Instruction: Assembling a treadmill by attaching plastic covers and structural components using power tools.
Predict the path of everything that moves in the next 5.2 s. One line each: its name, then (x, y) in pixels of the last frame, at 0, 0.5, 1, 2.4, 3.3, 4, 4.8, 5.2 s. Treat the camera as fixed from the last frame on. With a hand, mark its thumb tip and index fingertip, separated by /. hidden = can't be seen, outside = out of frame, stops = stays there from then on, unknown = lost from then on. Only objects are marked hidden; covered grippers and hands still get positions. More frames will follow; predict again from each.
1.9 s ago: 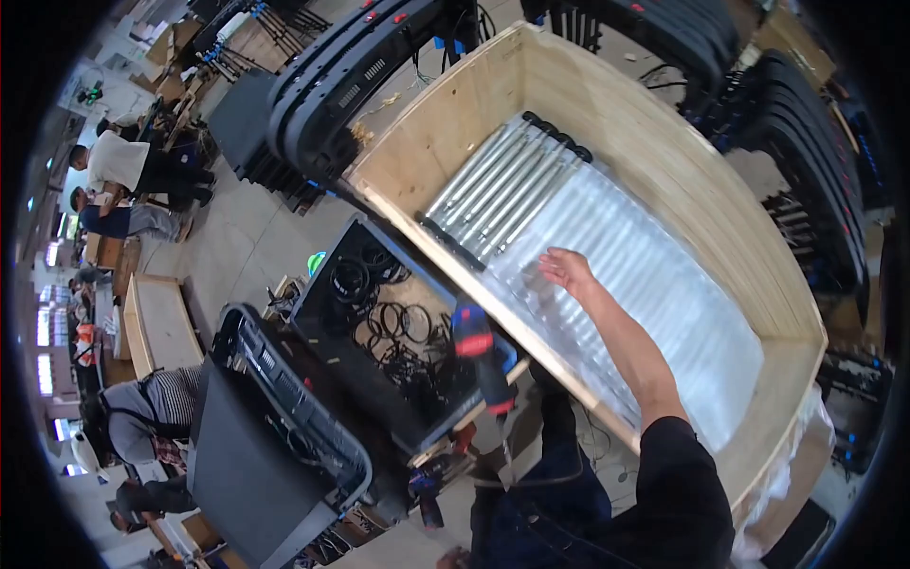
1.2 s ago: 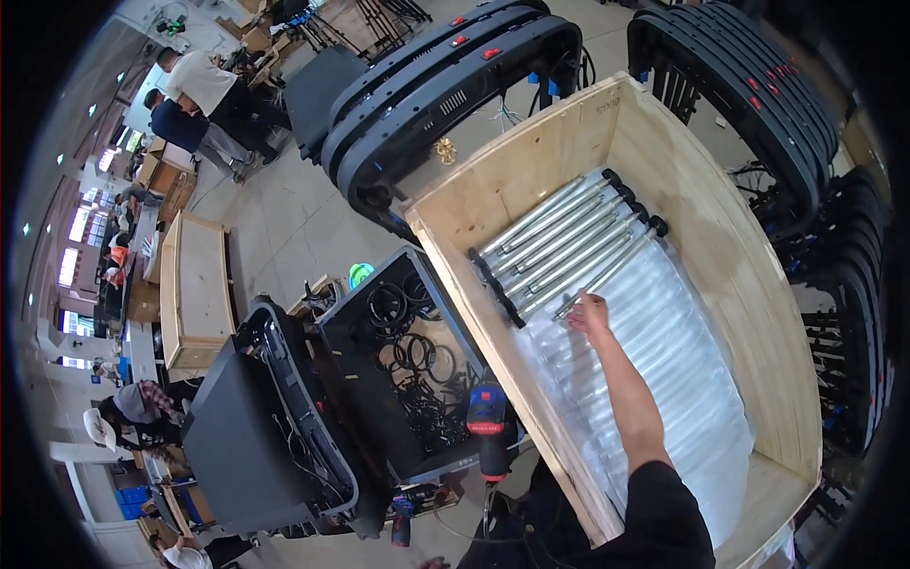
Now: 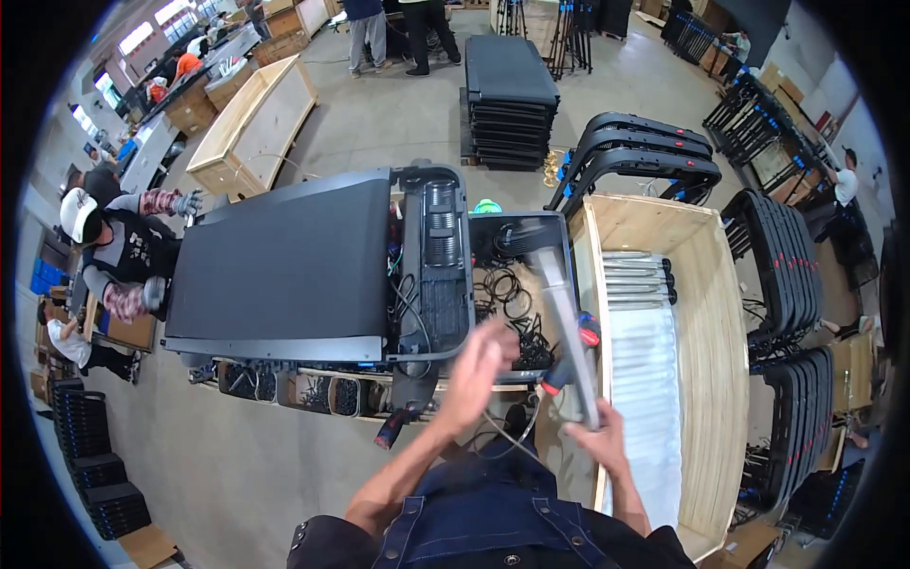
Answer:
steel roller with black pulley: (566, 327) (355, 354) (435, 369) (339, 277) (360, 174) hidden hidden hidden
black rubber drive belt: hidden hidden (511, 275) (441, 234) (368, 160) hidden hidden hidden
left hand: (491, 352)/(498, 328) (365, 366)/(365, 354) (437, 382)/(444, 378) (436, 236)/(423, 227) (339, 209)/(330, 201) (381, 371)/(377, 372) (410, 352)/(404, 355) (402, 359)/(392, 361)
right hand: (567, 426)/(580, 414) (490, 313)/(496, 309) (510, 284)/(515, 284) (423, 251)/(434, 224) (341, 154)/(369, 170) (363, 167)/(386, 179) (412, 156)/(423, 167) (438, 160)/(443, 164)

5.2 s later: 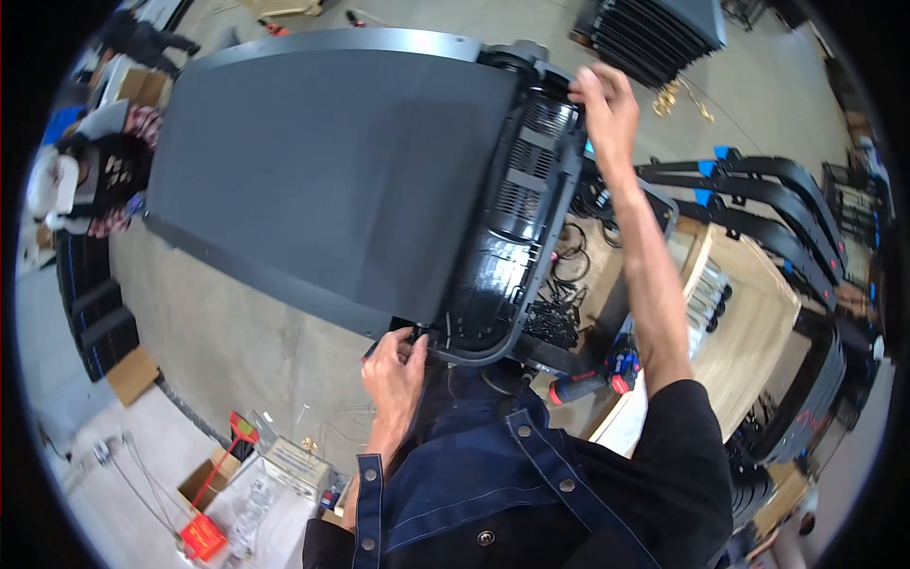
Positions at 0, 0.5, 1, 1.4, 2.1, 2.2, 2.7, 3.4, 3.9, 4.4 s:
blue and red cordless drill with long bit: (604, 377) (604, 377) (604, 377) (604, 377) (604, 377) (604, 377) (621, 368) (534, 427) (556, 411) (563, 401)
left hand: (421, 340)/(408, 335) (422, 341)/(410, 329) (400, 337)/(404, 326) (423, 314)/(433, 314) (420, 324)/(425, 313) (415, 322)/(418, 310) (423, 325)/(423, 314) (414, 323)/(419, 313) (415, 324)/(421, 315) (426, 335)/(444, 315)
right hand: (584, 80)/(584, 82) (545, 305)/(544, 303) (550, 321)/(551, 316) (469, 349)/(476, 348) (454, 351)/(455, 340) (480, 361)/(484, 348) (597, 368)/(614, 374) (508, 430)/(520, 409) (526, 421)/(533, 408) (535, 417)/(537, 400)

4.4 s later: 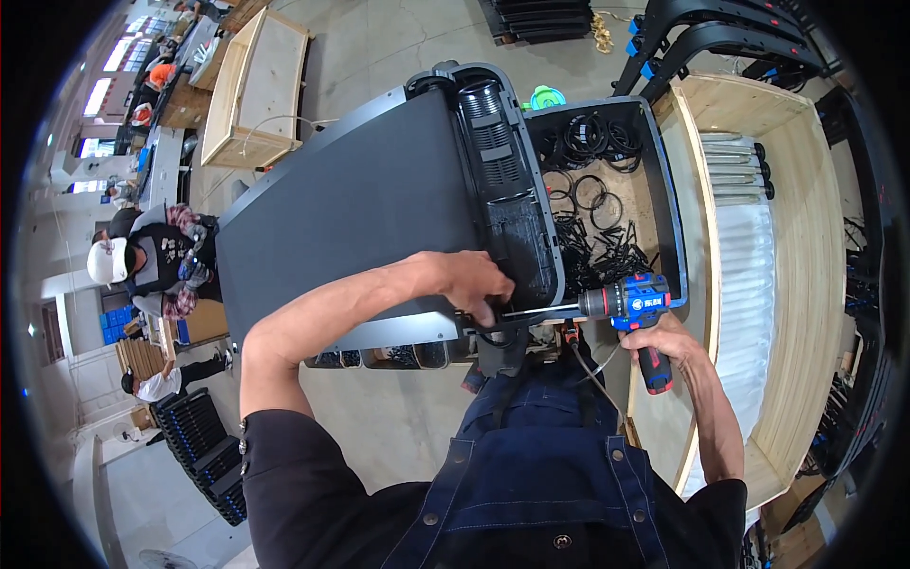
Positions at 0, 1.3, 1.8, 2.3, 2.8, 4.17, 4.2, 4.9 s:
black treadmill deck: (387, 220) (387, 220) (387, 220) (387, 220) (387, 220) (387, 220) (387, 220) (321, 251)
blue and red cordless drill with long bit: (640, 310) (687, 262) (693, 273) stops
left hand: (491, 317)/(501, 297) (392, 299)/(371, 281) (370, 344)/(354, 319) (282, 324)/(276, 314) (285, 330)/(279, 320) (303, 334)/(292, 317) (301, 333)/(290, 317) (291, 342)/(283, 330)
right hand: (628, 345)/(623, 329) (671, 308)/(697, 291) (419, 370)/(427, 356) (483, 273)/(479, 271) (453, 303)/(448, 305) (446, 285)/(436, 281) (447, 281)/(437, 277) (441, 286)/(430, 283)

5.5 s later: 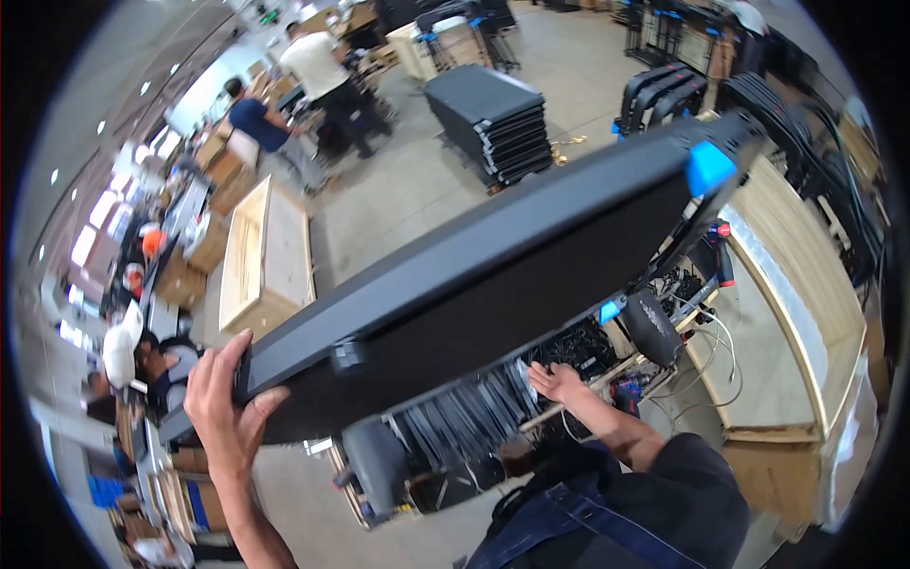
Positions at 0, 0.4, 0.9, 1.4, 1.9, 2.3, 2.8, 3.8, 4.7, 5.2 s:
black treadmill deck: (476, 292) (486, 298) (518, 325) (494, 332) stops
blue and red cordless drill with short bit: (626, 394) (626, 394) (626, 394) (626, 394) (626, 395) (642, 409) (650, 403) (648, 369) (690, 331) (702, 331)
black L-shaped bracket: hidden hidden hidden (527, 335) (527, 335) (527, 335) (527, 335) (527, 335) (600, 345) hidden
left hand: (280, 385)/(241, 340) (346, 225)/(335, 245) (417, 274)/(409, 270) (445, 396)/(428, 378) (552, 461)/(549, 457) (582, 431)/(579, 431) (587, 424)/(585, 423) (576, 394)/(578, 393) (583, 348)/(576, 352) (613, 330)/(612, 329)
right hand: (555, 363)/(540, 361) (540, 367)/(525, 371) (564, 410)/(563, 419) (576, 361)/(585, 325) (620, 411)/(639, 387) (647, 418)/(643, 389) (655, 424)/(654, 412) (652, 398)/(640, 383) (681, 355)/(673, 338) (693, 354)/(685, 334)

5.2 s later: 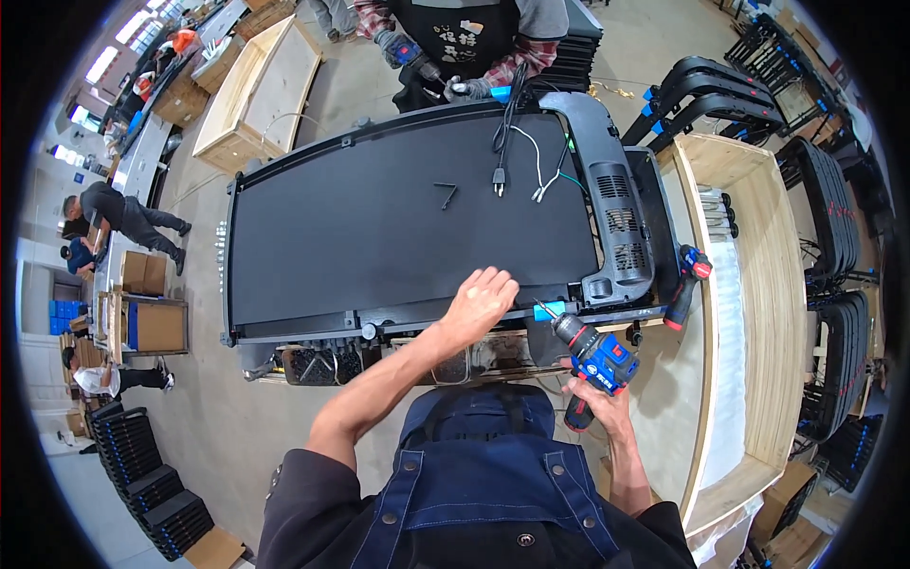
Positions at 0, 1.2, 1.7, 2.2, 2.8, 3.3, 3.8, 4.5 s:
blue and red cordless drill with short bit: (600, 363) (550, 298) (537, 294) (533, 288) (564, 358) (529, 361) (552, 359) (553, 301)
left hand: (505, 296)/(502, 295) (514, 285)/(510, 281) (519, 286)/(516, 284) (464, 375)/(458, 362) (455, 367)/(453, 364) (456, 346)/(471, 347) (485, 329)/(495, 342) (529, 315)/(552, 323)
right hand: (572, 380)/(580, 352) (577, 328)/(583, 311) (560, 326)/(573, 303) (571, 312)/(570, 293) (567, 391)/(570, 368) (535, 395)/(535, 368) (549, 390)/(554, 375) (581, 332)/(584, 313)

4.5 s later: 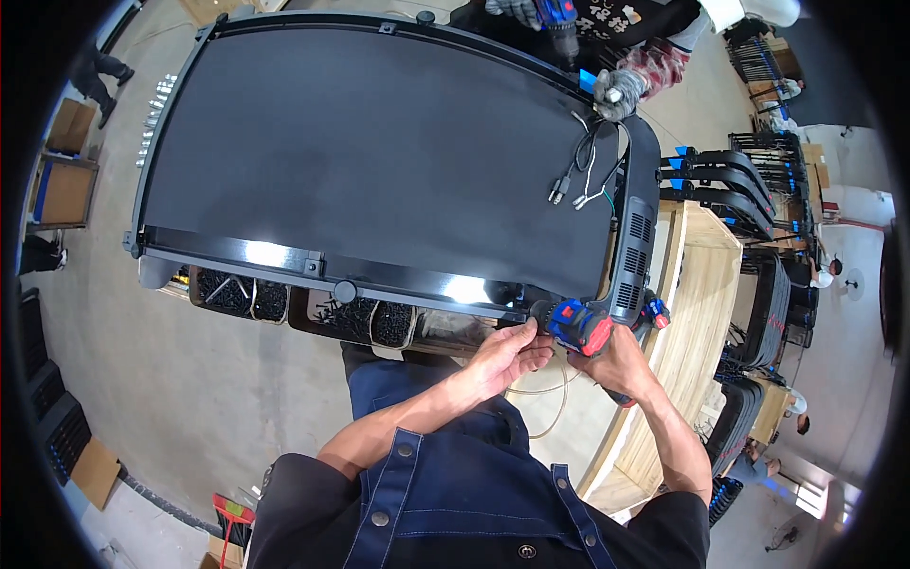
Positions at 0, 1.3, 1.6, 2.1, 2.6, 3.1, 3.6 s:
black treadmill deck: (391, 168) (391, 168) (391, 168) (391, 168) (391, 168) (393, 153) (373, 199)
blue and red cordless drill with short bit: (579, 327) (472, 376) (460, 334) (471, 341) (471, 341) (471, 341) hidden
left hand: (531, 320)/(547, 334) (321, 304)/(300, 271) (329, 296)/(302, 268) (401, 293)/(375, 277) (361, 303)/(353, 280) (373, 294)/(347, 284) (297, 355)/(267, 352)
right hand: (579, 357)/(584, 338) (468, 391)/(484, 370) (457, 348)/(474, 331) (443, 319)/(446, 311) (416, 263)/(404, 259) (430, 244)/(410, 233) (399, 226)/(373, 220)

